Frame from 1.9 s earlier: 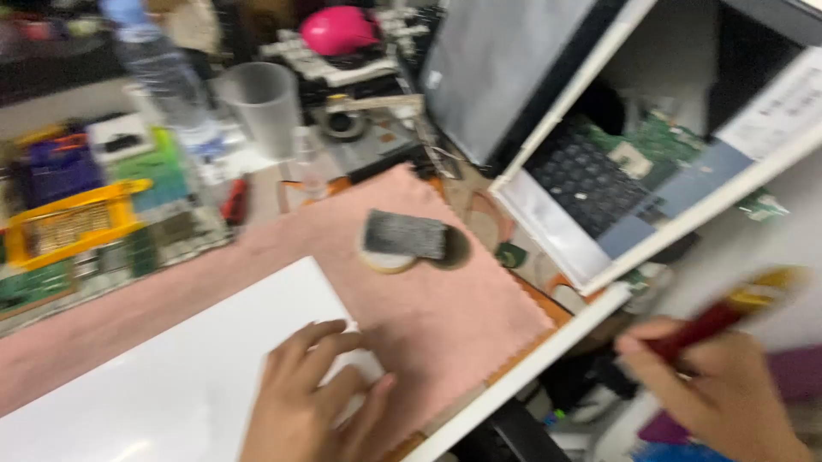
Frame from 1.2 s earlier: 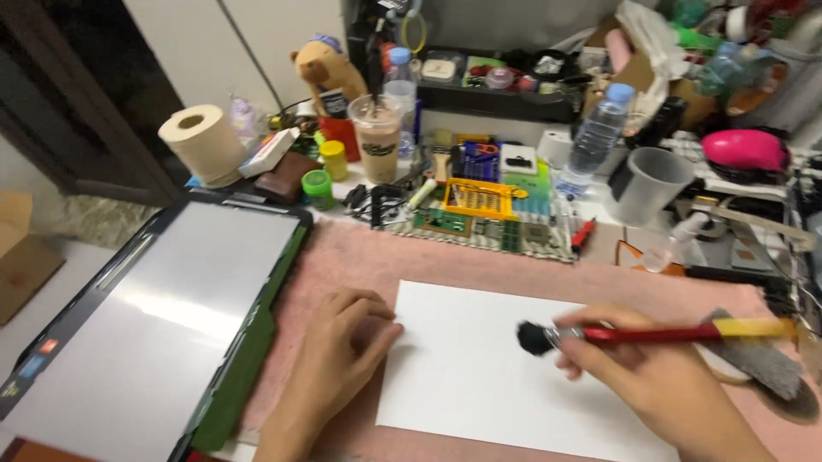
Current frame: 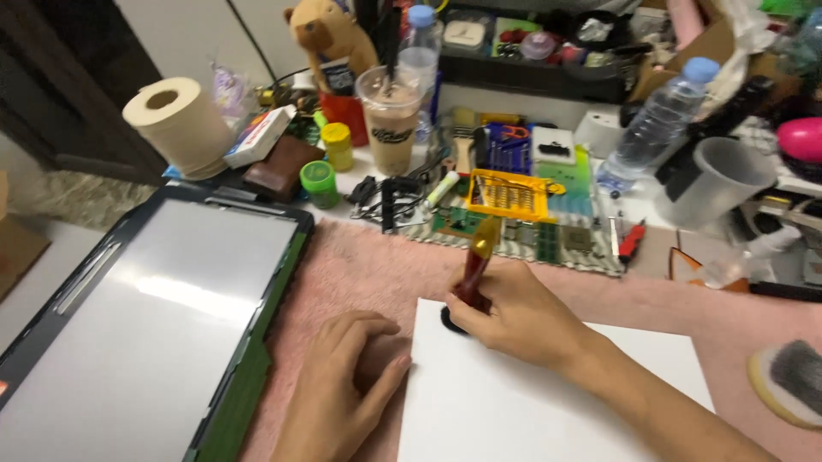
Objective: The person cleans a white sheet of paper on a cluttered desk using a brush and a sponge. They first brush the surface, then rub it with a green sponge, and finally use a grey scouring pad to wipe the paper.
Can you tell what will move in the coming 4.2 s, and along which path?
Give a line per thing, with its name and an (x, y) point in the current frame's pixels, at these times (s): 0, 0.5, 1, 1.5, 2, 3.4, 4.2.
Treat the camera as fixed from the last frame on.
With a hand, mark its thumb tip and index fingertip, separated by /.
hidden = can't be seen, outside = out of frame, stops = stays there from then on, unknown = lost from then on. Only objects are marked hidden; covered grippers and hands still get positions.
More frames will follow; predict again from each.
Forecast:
red and gold brush with black bristles: (471, 275) (483, 284) (488, 283) (503, 289) (520, 288) (555, 293) (578, 290)
left hand: (404, 358)/(397, 336) (402, 359)/(398, 339) (403, 357)/(400, 342) (404, 358)/(402, 343) (407, 360)/(400, 327) (407, 324)/(409, 319) (405, 330)/(409, 320)
right hand: (450, 299)/(463, 318) (465, 301)/(483, 324) (462, 298)/(473, 318) (472, 303)/(481, 323) (487, 307)/(499, 329) (522, 307)/(525, 326) (543, 315)/(539, 329)

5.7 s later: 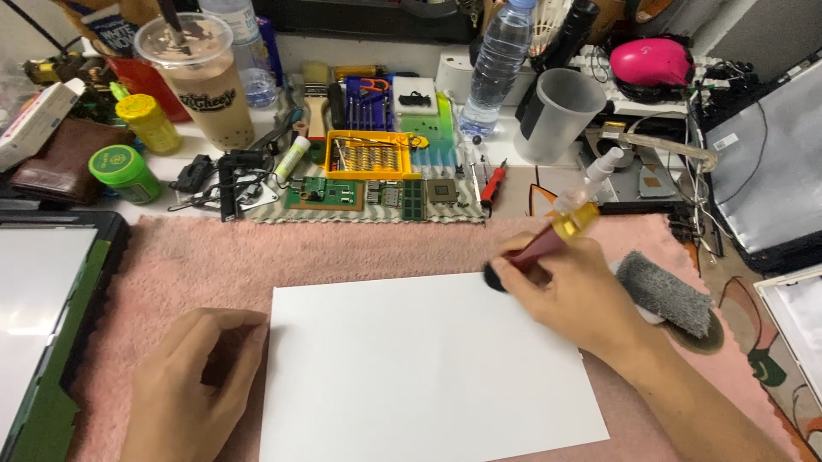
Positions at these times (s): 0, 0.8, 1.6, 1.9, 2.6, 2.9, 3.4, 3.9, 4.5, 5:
red and gold brush with black bristles: (542, 245) (583, 255) (589, 262) (591, 265) (556, 270) (536, 266) (502, 265) (486, 262) (457, 271) (407, 261)
left hand: (257, 335)/(259, 325) (366, 373)/(380, 348) (289, 276)/(284, 267) (263, 264)/(263, 259) (301, 294)/(250, 308) (265, 264)/(276, 250) (254, 258)/(263, 231) (249, 260)/(260, 229) (220, 261)/(215, 192) (221, 277)/(238, 205)
right hand: (500, 264)/(494, 260) (528, 278)/(523, 288) (548, 295)/(546, 308) (561, 289)/(572, 303) (514, 309)/(511, 316) (507, 295)/(510, 298) (481, 299)/(489, 314) (468, 297)/(483, 313) (414, 296)/(413, 293) (387, 298)/(396, 306)

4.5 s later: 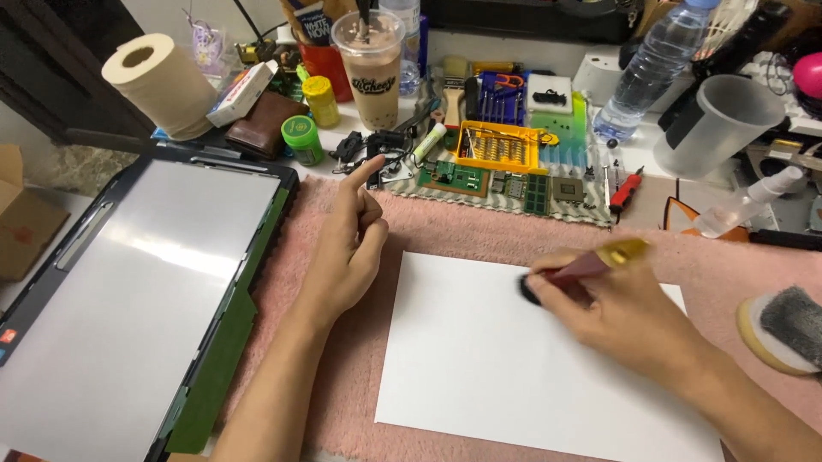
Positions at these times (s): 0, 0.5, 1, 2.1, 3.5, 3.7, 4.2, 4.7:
red and gold brush with black bristles: (582, 268) (535, 249) (506, 246) (426, 281) (518, 276) (539, 271) (596, 268) (577, 315)
left hand: (375, 218)/(380, 160) (375, 231)/(399, 173) (374, 235)/(403, 175) (370, 227)/(391, 179) (362, 231)/(388, 184) (368, 231)/(395, 187) (365, 243)/(394, 192) (382, 234)/(384, 221)
right hand: (534, 284)/(529, 282) (510, 279)/(516, 289) (481, 275)/(484, 290) (402, 301)/(400, 304) (469, 331)/(464, 332) (487, 314)/(478, 307) (547, 325)/(539, 328) (577, 344)/(593, 359)

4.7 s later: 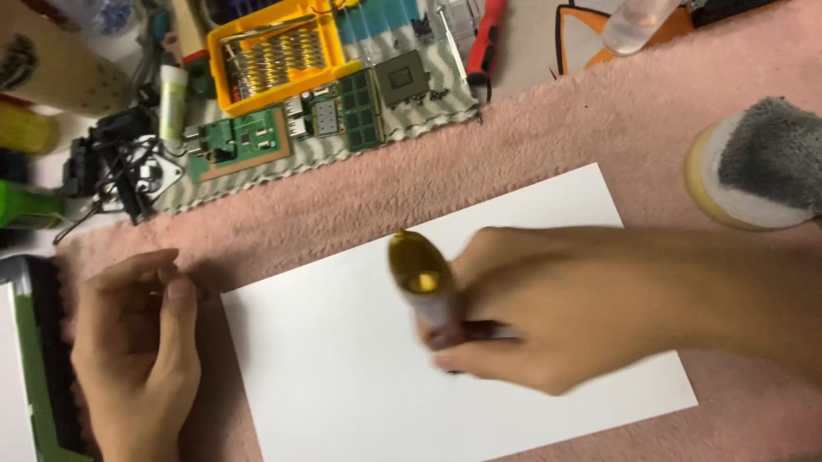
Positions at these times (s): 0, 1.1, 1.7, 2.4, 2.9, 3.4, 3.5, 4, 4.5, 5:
red and gold brush with black bristles: (434, 305) (583, 255) (657, 277) outside outside (741, 357) (757, 344) (625, 366) (564, 380) (485, 392)
left hand: (174, 278)/(168, 258) (208, 295)/(206, 255) (178, 278)/(176, 245) (201, 274)/(203, 242) (190, 278)/(188, 248) (189, 268)/(186, 243) (191, 267)/(190, 244) (195, 272)/(197, 249) (193, 283)/(194, 258) (176, 285)/(183, 270)
right hand: (437, 361)/(469, 365) (497, 312)/(497, 304) (561, 322)/(551, 318) (742, 329)/(782, 263) (669, 329)/(663, 308) (605, 380)/(601, 369) (635, 357)/(644, 365) (562, 366)/(556, 374) (509, 376)/(518, 386) (428, 398)/(415, 394)

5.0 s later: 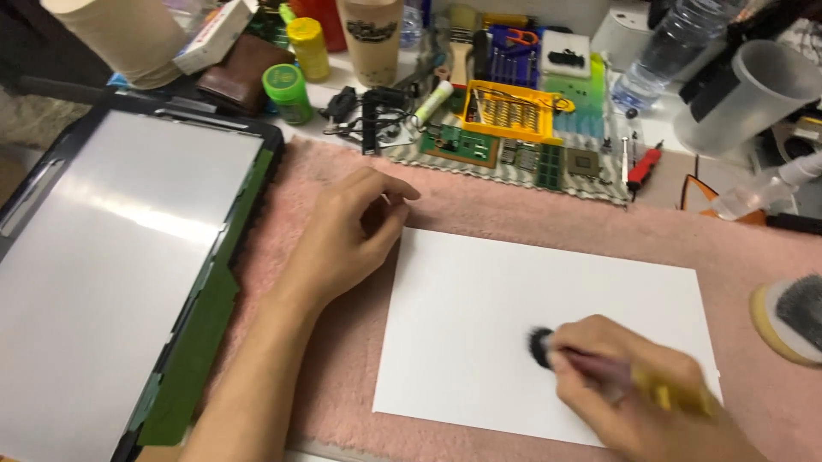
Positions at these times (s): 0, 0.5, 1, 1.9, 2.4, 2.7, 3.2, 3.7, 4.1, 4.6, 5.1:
red and gold brush with black bristles: (614, 373) (536, 360) (483, 348) (431, 392) (486, 395) (523, 370) (544, 369) (637, 383) (744, 438) outside outside
left hand: (401, 208)/(414, 201) (390, 211)/(411, 203) (389, 212)/(410, 204) (388, 212)/(411, 205) (389, 211)/(408, 206) (400, 209)/(412, 206) (407, 209)/(419, 206) (401, 211)/(408, 210) (394, 210)/(400, 206) (384, 205)/(391, 202) (419, 230)/(423, 217)
right hand: (555, 369)/(542, 363) (486, 363)/(473, 346) (426, 358)/(418, 351) (388, 397)/(380, 399) (433, 404)/(418, 399) (476, 405)/(473, 405) (523, 399)/(521, 395) (603, 414)/(612, 438) (635, 434)/(631, 441) (702, 415)/(699, 403) (714, 374)/(714, 363)

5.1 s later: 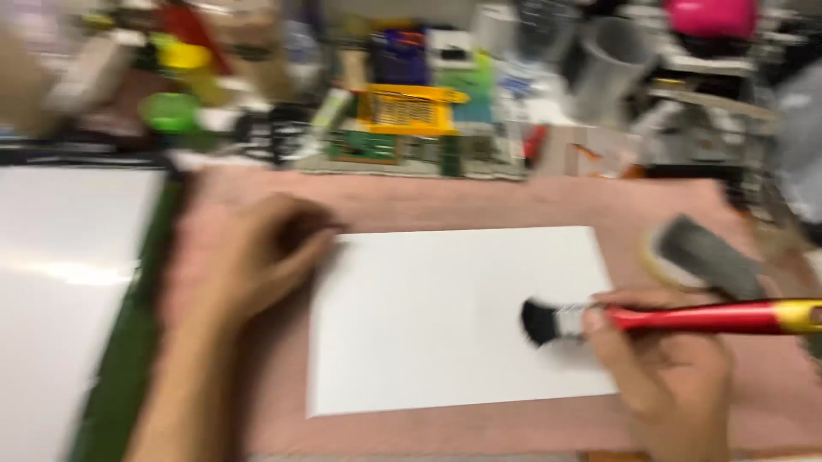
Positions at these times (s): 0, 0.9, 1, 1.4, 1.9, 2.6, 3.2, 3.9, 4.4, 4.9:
red and gold brush with black bristles: (681, 318) outside (782, 316) (376, 329) (768, 276) (613, 291) (383, 269) (610, 232) (523, 236) (514, 212)
left hand: (327, 239)/(330, 225) (323, 233)/(331, 224) (321, 227)/(333, 221) (318, 229)/(325, 220) (321, 233)/(326, 219) (317, 236)/(325, 217) (320, 232)/(325, 219) (321, 233)/(327, 213) (320, 237)/(325, 216) (313, 217)/(328, 207)
right hand: (600, 317)/(601, 307) (707, 337)/(698, 327) (665, 303)/(663, 290) (337, 354)/(339, 351) (667, 287)/(663, 284) (544, 308)/(547, 302) (333, 294)/(330, 295) (531, 250)/(534, 248) (471, 257)/(474, 257) (445, 230)/(451, 246)

